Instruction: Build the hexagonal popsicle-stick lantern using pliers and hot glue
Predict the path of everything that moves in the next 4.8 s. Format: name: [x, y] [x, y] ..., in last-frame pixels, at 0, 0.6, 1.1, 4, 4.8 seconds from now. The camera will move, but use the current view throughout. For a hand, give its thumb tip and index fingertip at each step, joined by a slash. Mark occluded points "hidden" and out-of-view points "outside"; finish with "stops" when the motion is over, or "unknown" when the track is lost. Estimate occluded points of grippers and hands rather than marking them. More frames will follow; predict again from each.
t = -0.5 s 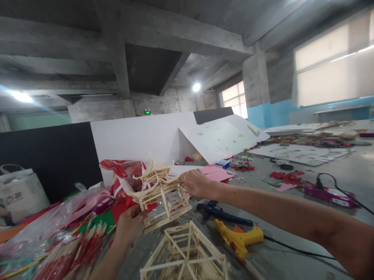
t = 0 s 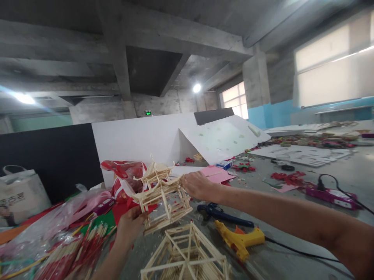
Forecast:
hexagonal stick lantern section with pointed roof: [162, 196] [162, 198] [161, 198] [150, 212] hidden
left hand: [149, 212]/[149, 210] [147, 212]/[149, 212] [148, 213]/[148, 213] [130, 195]/[131, 191] [185, 237]/[182, 233]
right hand: [183, 186]/[186, 187] [184, 186]/[186, 186] [182, 185]/[185, 186] [158, 194]/[161, 198] [198, 235]/[204, 241]

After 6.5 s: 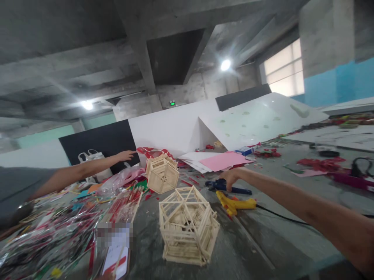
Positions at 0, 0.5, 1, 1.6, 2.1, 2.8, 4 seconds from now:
blue cutting pliers: [225, 187] [229, 168] [216, 195] [181, 190] [183, 174] [198, 168] [200, 170]
long thin wooden stick: [129, 230] [133, 222] [142, 199] [138, 180] [153, 173] [178, 163] [180, 164]
right hand: [217, 178]/[219, 178] [230, 169]/[232, 173] [226, 202]/[218, 204] [188, 202]/[183, 198] [184, 182]/[186, 180] [198, 175]/[201, 175] [199, 176]/[201, 176]

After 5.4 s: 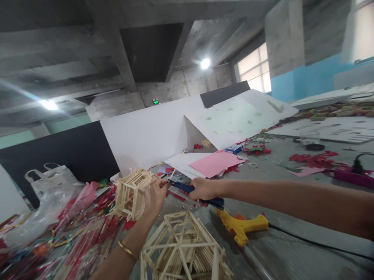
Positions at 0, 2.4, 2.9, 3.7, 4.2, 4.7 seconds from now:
blue cutting pliers: hidden hidden [219, 176] [168, 171] [164, 199] [162, 201]
long thin wooden stick: [171, 177] hidden [248, 189] [175, 204] [166, 230] [176, 240]
short wooden stick piece: hidden hidden [149, 207] [154, 204] [153, 217] [152, 222]
left hand: [169, 183]/[169, 185] [157, 225]/[156, 230] [150, 204]/[152, 208] [154, 203]/[156, 202] [151, 213]/[151, 208] [152, 214]/[150, 211]

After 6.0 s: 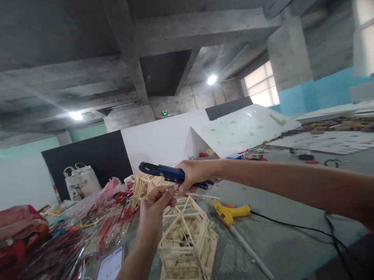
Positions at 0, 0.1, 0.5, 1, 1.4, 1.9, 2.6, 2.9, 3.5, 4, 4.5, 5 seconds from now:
blue cutting pliers: [172, 174] [172, 173] [169, 177] [167, 181] [167, 185] [172, 147] [185, 161] [185, 159] [188, 155] [198, 163] [192, 175] [185, 176]
long thin wooden stick: [198, 195] [198, 193] [197, 188] [197, 187] [190, 188] [173, 180] [175, 164] [179, 154] [180, 155] [173, 161] [169, 167] [168, 167]
short wooden stick piece: [175, 192] [175, 191] [173, 193] [173, 195] [175, 198] [173, 186] [171, 173] [174, 174] [176, 176] hidden hidden hidden
left hand: [174, 189]/[174, 191] [174, 189]/[173, 190] [178, 195]/[173, 188] [176, 197]/[175, 193] [179, 199]/[179, 198] [168, 191]/[166, 194] [168, 176]/[167, 177] [173, 175]/[173, 175] [173, 175]/[176, 177] [171, 176]/[170, 178] [168, 172]/[166, 173] [167, 173]/[166, 175]
right hand: [181, 197]/[180, 187] [181, 196]/[180, 186] [182, 196]/[179, 188] [182, 200]/[180, 188] [185, 200]/[182, 190] [171, 165]/[176, 163] [172, 166]/[175, 167] [172, 169]/[177, 169] [175, 167]/[182, 165] [191, 168]/[192, 171] [195, 183]/[195, 180] [186, 183]/[186, 183]

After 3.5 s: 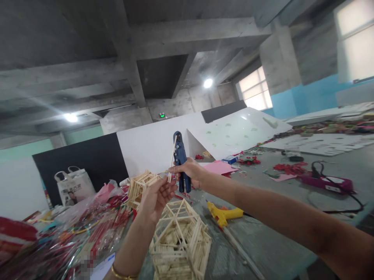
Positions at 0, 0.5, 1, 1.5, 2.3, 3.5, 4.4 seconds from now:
blue cutting pliers: [181, 158] [191, 165] [186, 177] [180, 178] [178, 178] [180, 178] [184, 178]
long thin wooden stick: [173, 157] [166, 163] [163, 170] [163, 170] [162, 171] [165, 173] [164, 175]
left hand: [167, 178]/[169, 179] [164, 179]/[163, 180] [162, 174]/[161, 176] [162, 176]/[161, 177] [160, 177]/[159, 179] [163, 178]/[163, 180] [165, 179]/[164, 179]
right hand: [168, 170]/[175, 167] [184, 170]/[185, 173] [188, 185]/[189, 182] [180, 185]/[181, 185] [178, 184]/[182, 186] [183, 184]/[185, 185] [186, 185]/[187, 185]

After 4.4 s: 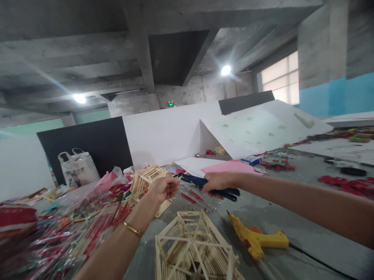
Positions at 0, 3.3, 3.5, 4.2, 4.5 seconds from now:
blue cutting pliers: [203, 184] [192, 167] [197, 170] [210, 180] [208, 179]
long thin wooden stick: [177, 177] [185, 168] [184, 169] [193, 180] [188, 183]
left hand: [177, 181]/[177, 182] [173, 185]/[172, 186] [181, 187]/[183, 187] [191, 199]/[191, 200] [181, 200]/[181, 204]
right hand: [206, 194]/[208, 194] [185, 176]/[186, 177] [184, 182]/[186, 178] [191, 197]/[197, 189] [197, 182]/[195, 186]

